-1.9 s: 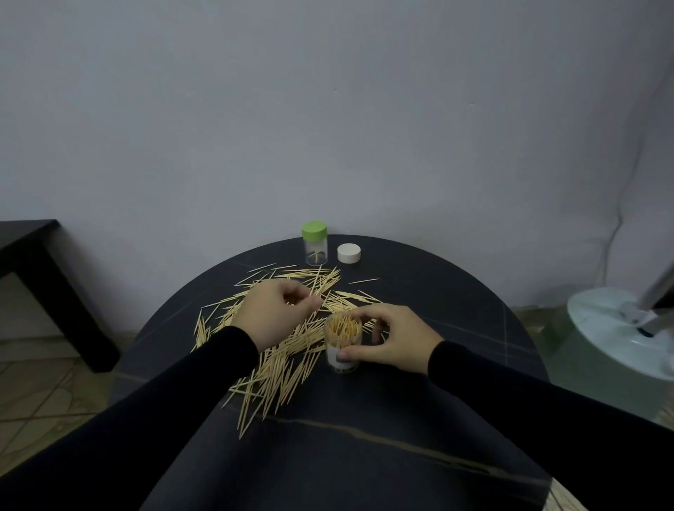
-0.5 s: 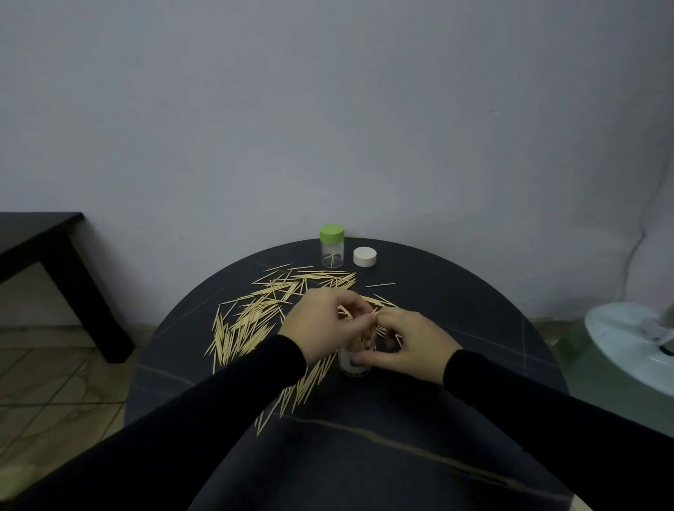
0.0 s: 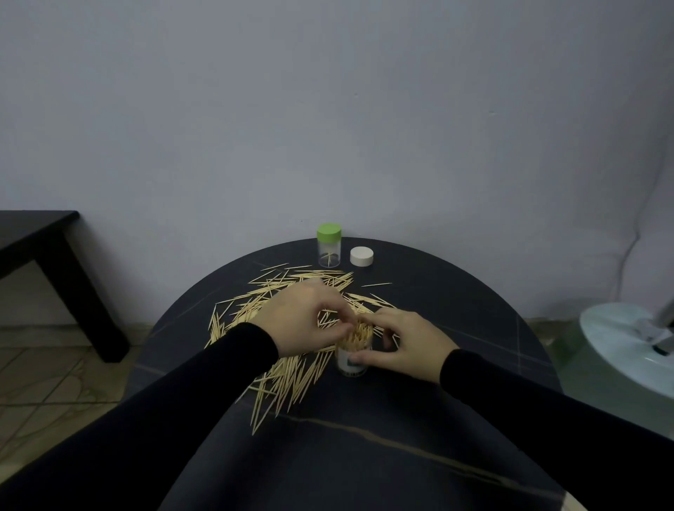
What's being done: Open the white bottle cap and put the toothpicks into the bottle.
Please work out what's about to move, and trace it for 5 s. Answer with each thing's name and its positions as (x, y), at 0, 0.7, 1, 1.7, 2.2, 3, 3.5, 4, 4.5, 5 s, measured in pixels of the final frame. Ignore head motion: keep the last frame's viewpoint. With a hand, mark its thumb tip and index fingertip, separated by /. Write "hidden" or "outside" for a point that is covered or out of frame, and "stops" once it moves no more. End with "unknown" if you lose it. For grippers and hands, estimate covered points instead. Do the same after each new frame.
small bunch of wooden toothpicks: hidden hidden hidden (331, 330) (327, 311) (366, 300) (366, 323) (367, 329) (367, 328) hidden
left hand: (356, 324)/(358, 320) (335, 320)/(352, 320) (336, 324)/(324, 311) (336, 321)/(324, 325) (327, 303)/(324, 306) (367, 310)/(371, 315) (361, 326)/(371, 305) (375, 316)/(384, 301) (365, 332)/(379, 305) (364, 336)/(382, 310)
right hand: (350, 355)/(343, 318) (352, 354)/(344, 315) (356, 364)/(361, 333) (354, 367)/(364, 337) (355, 367)/(362, 337) (353, 367)/(362, 337) (350, 361)/(362, 336) (350, 362)/(361, 335) (350, 363)/(365, 340) (351, 362)/(359, 333)

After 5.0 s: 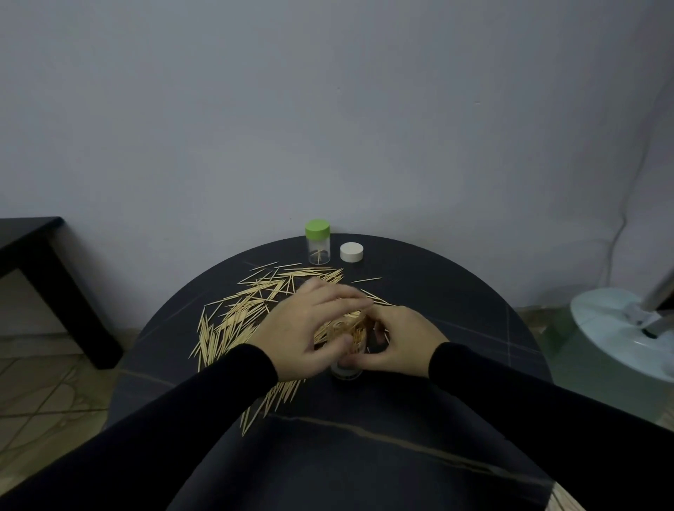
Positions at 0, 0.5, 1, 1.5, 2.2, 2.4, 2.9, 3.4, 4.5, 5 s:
clear labeled toothpick bottle: (347, 354) (347, 353) (344, 350) (342, 339) stops
small bunch of wooden toothpicks: hidden hidden hidden (311, 329) (334, 279) (344, 296) (347, 305) (340, 321) hidden hidden
left hand: (351, 331)/(369, 305) (335, 332)/(349, 328) (311, 315)/(309, 306) (309, 313)/(306, 317) (338, 282)/(341, 279) (346, 301)/(349, 298) (340, 312)/(360, 280) (336, 313)/(342, 300) (314, 313)/(307, 308) (323, 312)/(317, 312)
right hand: (339, 358)/(348, 329) (340, 360)/(353, 333) (334, 359)/(352, 329) (331, 346)/(343, 316) (333, 344)/(347, 315) (332, 343)/(344, 315) (333, 344)/(348, 317) (333, 345)/(349, 320) (357, 321)/(361, 297) (348, 308)/(352, 300)

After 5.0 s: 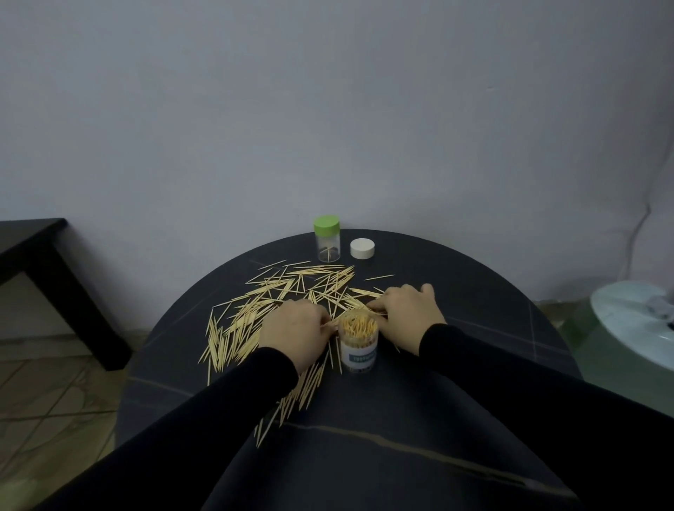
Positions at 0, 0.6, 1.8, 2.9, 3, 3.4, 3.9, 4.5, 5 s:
small bunch of wooden toothpicks: (330, 325) (326, 327) (348, 281) (358, 314) (356, 313) (356, 317) (360, 323) hidden hidden
small bunch of wooden toothpicks: (374, 314) (378, 315) (373, 290) (366, 310) (366, 311) (364, 315) (371, 320) hidden hidden
left hand: (336, 313)/(329, 313) (324, 312)/(323, 308) (350, 282)/(354, 275) (360, 308)/(367, 295) (357, 303)/(364, 288) (354, 307)/(361, 302) (365, 306)/(370, 293) (354, 300)/(356, 297) (350, 303)/(367, 288)
right hand: (362, 308)/(365, 299) (368, 308)/(371, 309) (363, 296)/(358, 290) (365, 290)/(353, 286) (365, 292)/(353, 285) (364, 299)/(355, 295) (373, 313)/(378, 309) (365, 294)/(353, 283) (357, 306)/(357, 294)

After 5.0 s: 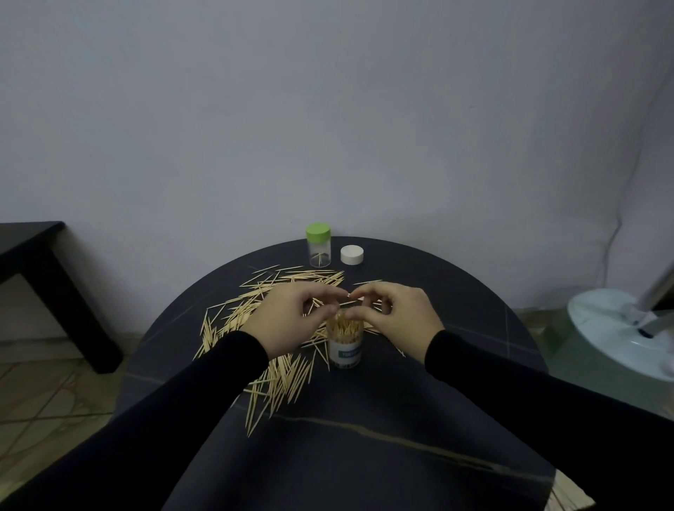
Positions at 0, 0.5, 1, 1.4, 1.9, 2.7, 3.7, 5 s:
small bunch of wooden toothpicks: hidden hidden hidden hidden (323, 332) (317, 324) (319, 299) (340, 307)
small bunch of wooden toothpicks: hidden hidden hidden hidden (370, 328) (369, 317) (364, 288) (348, 316)
left hand: (337, 303)/(353, 290) (319, 307)/(349, 297) (311, 316)/(344, 285) (324, 343)/(316, 311) (330, 327)/(329, 318) (318, 320)/(310, 322) (319, 288)/(318, 291) (344, 304)/(350, 295)
right hand: (343, 306)/(344, 295) (347, 331)/(347, 316) (359, 299)/(351, 279) (377, 332)/(410, 313) (372, 322)/(375, 322) (361, 315)/(366, 315) (362, 286)/(360, 288) (338, 318)/(342, 318)

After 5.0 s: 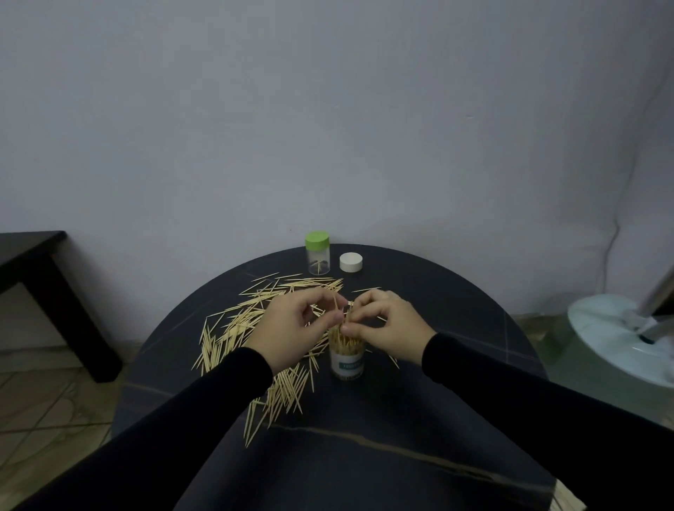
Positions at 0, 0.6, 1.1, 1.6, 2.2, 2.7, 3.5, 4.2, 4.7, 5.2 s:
small bunch of wooden toothpicks: (338, 315) (342, 310) (336, 317) (343, 330) hidden hidden hidden hidden hidden hidden
small bunch of wooden toothpicks: hidden hidden hidden hidden hidden hidden hidden (320, 340) (315, 330) (317, 315)
small bunch of wooden toothpicks: hidden hidden hidden hidden hidden hidden (373, 334) (365, 331) (366, 322) (361, 300)
left hand: (342, 312)/(348, 304) (347, 317)/(353, 287) (339, 317)/(350, 284) (342, 321)/(344, 321) (343, 340)/(349, 330) (344, 342)/(346, 313) (320, 331)/(315, 315) (324, 333)/(317, 332) (314, 324)/(312, 325) (315, 308)/(314, 309)
right hand: (336, 327)/(340, 327) (338, 353)/(340, 321) (338, 347)/(342, 320) (338, 345)/(341, 318) (338, 344)/(340, 316) (341, 342)/(341, 316) (362, 334)/(388, 329) (352, 324)/(356, 330) (365, 312)/(365, 316) (362, 295)/(360, 297)

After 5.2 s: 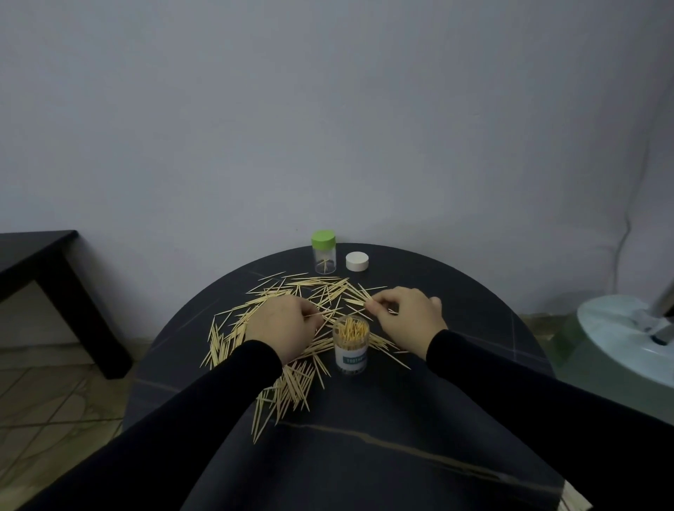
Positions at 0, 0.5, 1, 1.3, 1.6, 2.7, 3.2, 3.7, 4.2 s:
small bunch of wooden toothpicks: (323, 314) (344, 289) (346, 317) (342, 315) (343, 315) hidden hidden hidden hidden
small bunch of wooden toothpicks: (368, 299) (361, 296) (354, 318) (353, 308) (350, 312) hidden hidden hidden hidden
left hand: (322, 307)/(320, 308) (345, 290)/(352, 291) (347, 305)/(352, 303) (348, 313)/(355, 306) (347, 320)/(357, 304) (372, 357)/(372, 304) (374, 353)/(376, 301) (388, 350)/(381, 307) (343, 327)/(344, 326)
right hand: (369, 295)/(366, 297) (350, 301)/(348, 306) (349, 314)/(348, 314) (348, 316)/(347, 307) (346, 315)/(345, 311) (350, 346)/(350, 317) (351, 346)/(349, 314) (356, 355)/(352, 326) (342, 357)/(338, 327)

